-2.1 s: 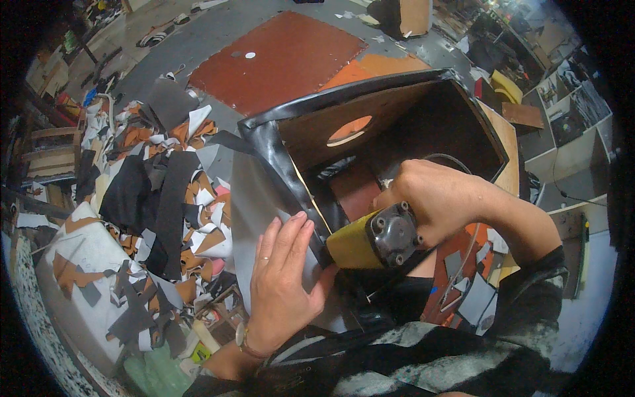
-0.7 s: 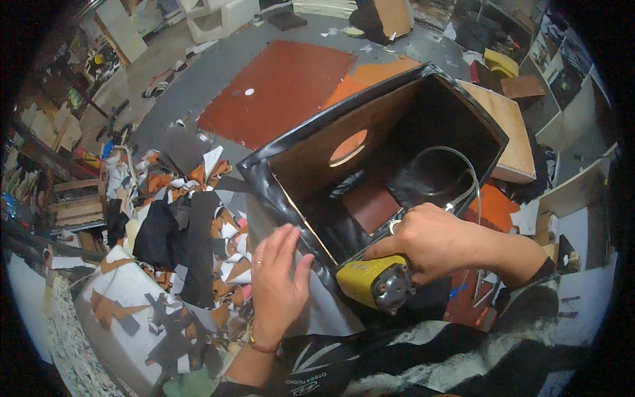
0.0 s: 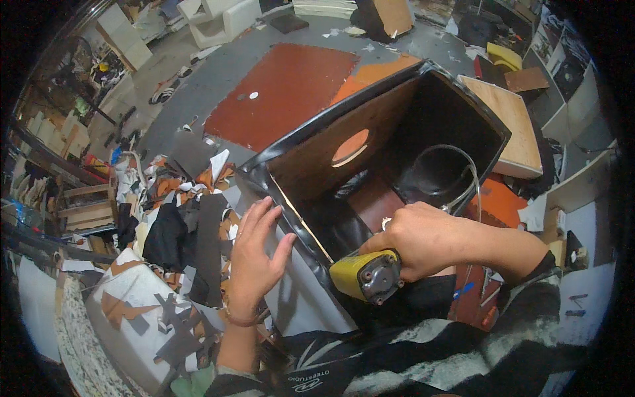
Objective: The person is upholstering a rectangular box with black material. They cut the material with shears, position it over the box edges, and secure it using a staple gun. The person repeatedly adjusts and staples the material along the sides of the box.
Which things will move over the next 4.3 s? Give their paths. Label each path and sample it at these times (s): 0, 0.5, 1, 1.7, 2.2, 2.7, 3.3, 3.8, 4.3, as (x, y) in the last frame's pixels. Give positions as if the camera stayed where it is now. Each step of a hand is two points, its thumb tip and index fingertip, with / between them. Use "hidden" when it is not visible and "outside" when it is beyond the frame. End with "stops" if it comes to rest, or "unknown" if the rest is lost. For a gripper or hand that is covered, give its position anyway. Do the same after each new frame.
yellow pneumatic staple gun: (365, 275) (370, 272) (345, 201) (310, 188) (300, 189) (449, 214) (429, 216) stops
open wooden box with black upholstery: (377, 182) (373, 183) (367, 186) (361, 193) (364, 198) (377, 186) (386, 192) stops
black leatherette sheet with grey backing: (290, 278) (291, 276) (296, 282) (296, 281) (297, 283) (279, 243) (284, 257) (284, 253) (287, 258)
left hand: (290, 238)/(277, 209) (296, 239)/(280, 206) (301, 242)/(280, 205) (304, 244)/(282, 205) (303, 244)/(281, 208) (330, 293)/(332, 266) (346, 330)/(349, 297) (345, 336)/(351, 304) (352, 336)/(357, 307)
right hand: (393, 274)/(366, 253) (397, 270)/(369, 251) (370, 216)/(370, 195) (334, 205)/(335, 183) (330, 210)/(333, 182) (456, 234)/(448, 182) (431, 252)/(451, 204) (430, 252)/(450, 203) (440, 255)/(452, 201)

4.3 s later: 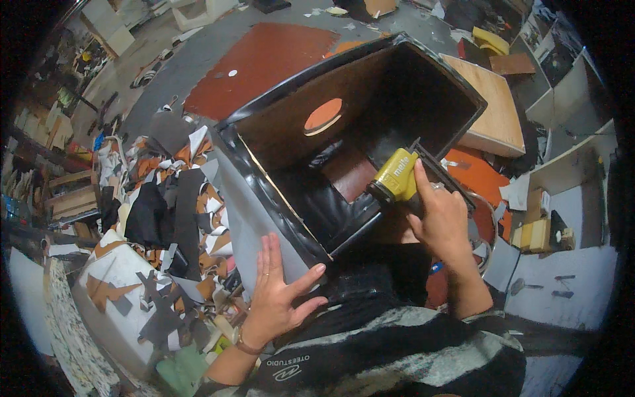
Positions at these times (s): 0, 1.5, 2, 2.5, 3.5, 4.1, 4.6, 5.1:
yellow pneumatic staple gun: (399, 176) (368, 258) (364, 235) (354, 228) (298, 166) (297, 159) (294, 164) (301, 161)
black leatherette sheet with grey backing: (253, 218) (249, 212) (249, 211) (248, 210) (258, 231) stops
left hand: (322, 301)/(324, 268) (333, 282)/(338, 272) (336, 279)/(337, 269) (342, 280)/(339, 267) (259, 204)/(262, 187) (260, 197)/(261, 181) unknown
right hand: (411, 218)/(419, 161) (393, 246)/(357, 231) (394, 230)/(361, 214) (384, 219)/(352, 205) (321, 173)/(321, 151) (319, 168)/(326, 144) (315, 167)/(316, 145) (320, 170)/(320, 149)

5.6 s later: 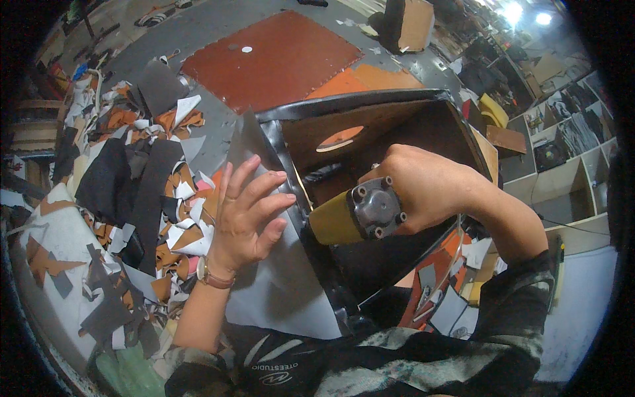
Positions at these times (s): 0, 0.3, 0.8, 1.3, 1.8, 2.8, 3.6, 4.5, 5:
yellow pneumatic staple gun: (356, 213) (353, 217) (363, 235) (401, 224) (373, 207) (368, 209) (367, 211) stops
black leatherette sheet with grey backing: (278, 263) (278, 264) (278, 263) (278, 221) (278, 221) (257, 245) (263, 246) (263, 248) (267, 250)
right hand: (394, 225)/(372, 199) (390, 228)/(370, 200) (391, 241)/(378, 219) (412, 229)/(391, 197) (394, 220)/(386, 193) (382, 224)/(378, 198) stops

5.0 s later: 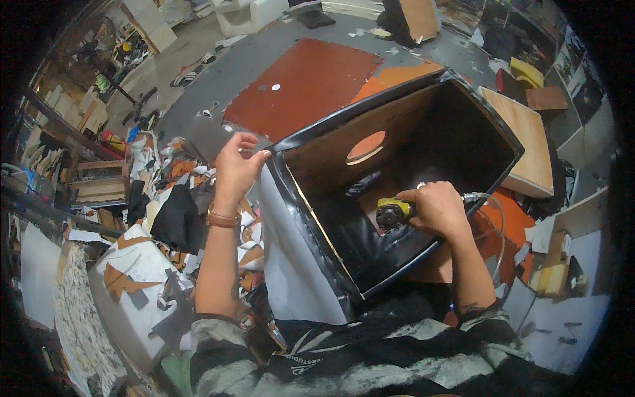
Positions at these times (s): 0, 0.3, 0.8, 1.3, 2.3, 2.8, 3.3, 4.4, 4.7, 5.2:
yellow pneumatic staple gun: (395, 211) (395, 210) (396, 194) (286, 121) (282, 127) (284, 127) (295, 134) (300, 145) stops
open wooden box with black upholstery: (392, 184) (392, 184) (392, 184) (379, 185) (390, 190) (391, 188) (396, 192) (400, 193) stops
black leatherette sheet with grey backing: (296, 253) (295, 252) (295, 256) (286, 250) (283, 246) (279, 245) (283, 250) stops
left hand: (264, 148)/(258, 148) (273, 163)/(267, 155) (285, 178)/(269, 152) (287, 192)/(267, 157) (291, 191)/(273, 161) (293, 198)/(272, 160) (295, 203)/(277, 166) (298, 215)/(285, 174) (298, 219)/(290, 177) (298, 219)/(290, 180)
right hand: (412, 219)/(402, 198) (414, 219)/(402, 197) (409, 207)/(403, 187) (311, 140)/(317, 122) (301, 143)/(304, 127) (301, 144)/(305, 128) (311, 150)/(317, 134) (317, 163)/(321, 146) (317, 165)/(323, 147) (319, 168)/(321, 150)

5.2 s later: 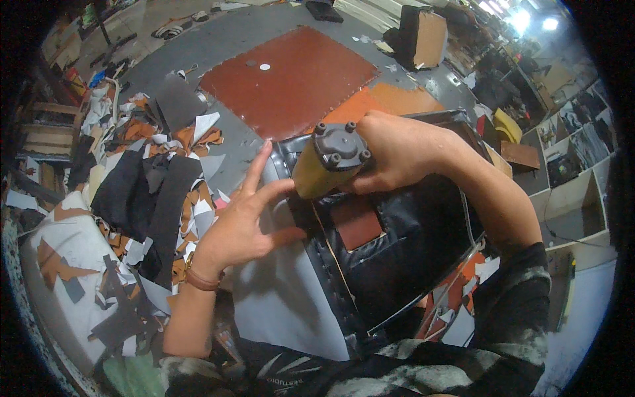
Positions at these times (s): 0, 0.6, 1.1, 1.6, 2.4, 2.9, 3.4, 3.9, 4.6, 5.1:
yellow pneumatic staple gun: (330, 157) (345, 176) (377, 189) (441, 293) (415, 315) hidden hidden hidden hidden hidden
open wooden box with black upholstery: (382, 216) (382, 218) (378, 219) (376, 204) (364, 189) (364, 189) (364, 189) (375, 190) (368, 185) (399, 182)
black leatherette sheet with grey backing: (283, 278) (285, 278) (285, 279) (275, 242) (245, 249) (248, 244) (333, 311) (314, 167) (313, 222) (313, 222)
left hand: (300, 238)/(298, 189) (298, 241)/(302, 208) (295, 238)/(291, 186) (324, 339)/(341, 307) (217, 284)/(228, 285) (233, 289)/(232, 293) (294, 267)/(278, 223) (421, 198)/(405, 193) (270, 122)/(277, 149) (369, 242)/(362, 219)
right hand: (354, 189)/(353, 165) (367, 205)/(370, 184) (401, 218)/(404, 190) (463, 307)/(438, 273) (410, 324)/(415, 312) (373, 333)/(375, 330) (484, 378)/(490, 374) (448, 282)/(475, 256) (432, 253)/(451, 226) (462, 226)/(457, 218)

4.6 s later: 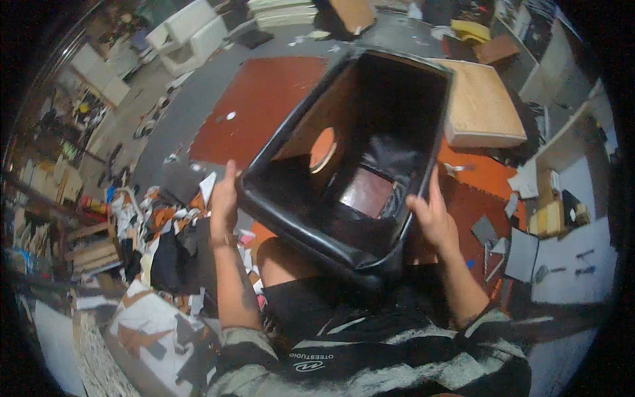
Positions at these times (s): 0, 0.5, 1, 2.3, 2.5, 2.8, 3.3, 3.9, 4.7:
open wooden box with black upholstery: (352, 164) (371, 147) (379, 148) (422, 165) stops
black leatherette sheet with grey backing: (303, 218) (303, 218) (378, 218) (389, 218) (389, 215) (386, 215) (384, 220) (391, 219) (383, 236)
left hand: (229, 165)/(249, 179) (332, 215)/(322, 199) (326, 223)/(313, 203) (317, 233)/(294, 222) (311, 236)/(298, 219) (305, 224)/(287, 196) (322, 226)/(317, 203) (395, 288)/(403, 250) (357, 251)/(352, 221)
right hand: (409, 198)/(428, 162) (446, 154)/(442, 149) (445, 215)/(453, 201) (452, 228)/(450, 211) (458, 222)/(458, 203) (456, 203)/(457, 193) (445, 194)/(456, 193) (407, 292)/(417, 261) (410, 277)/(416, 235)

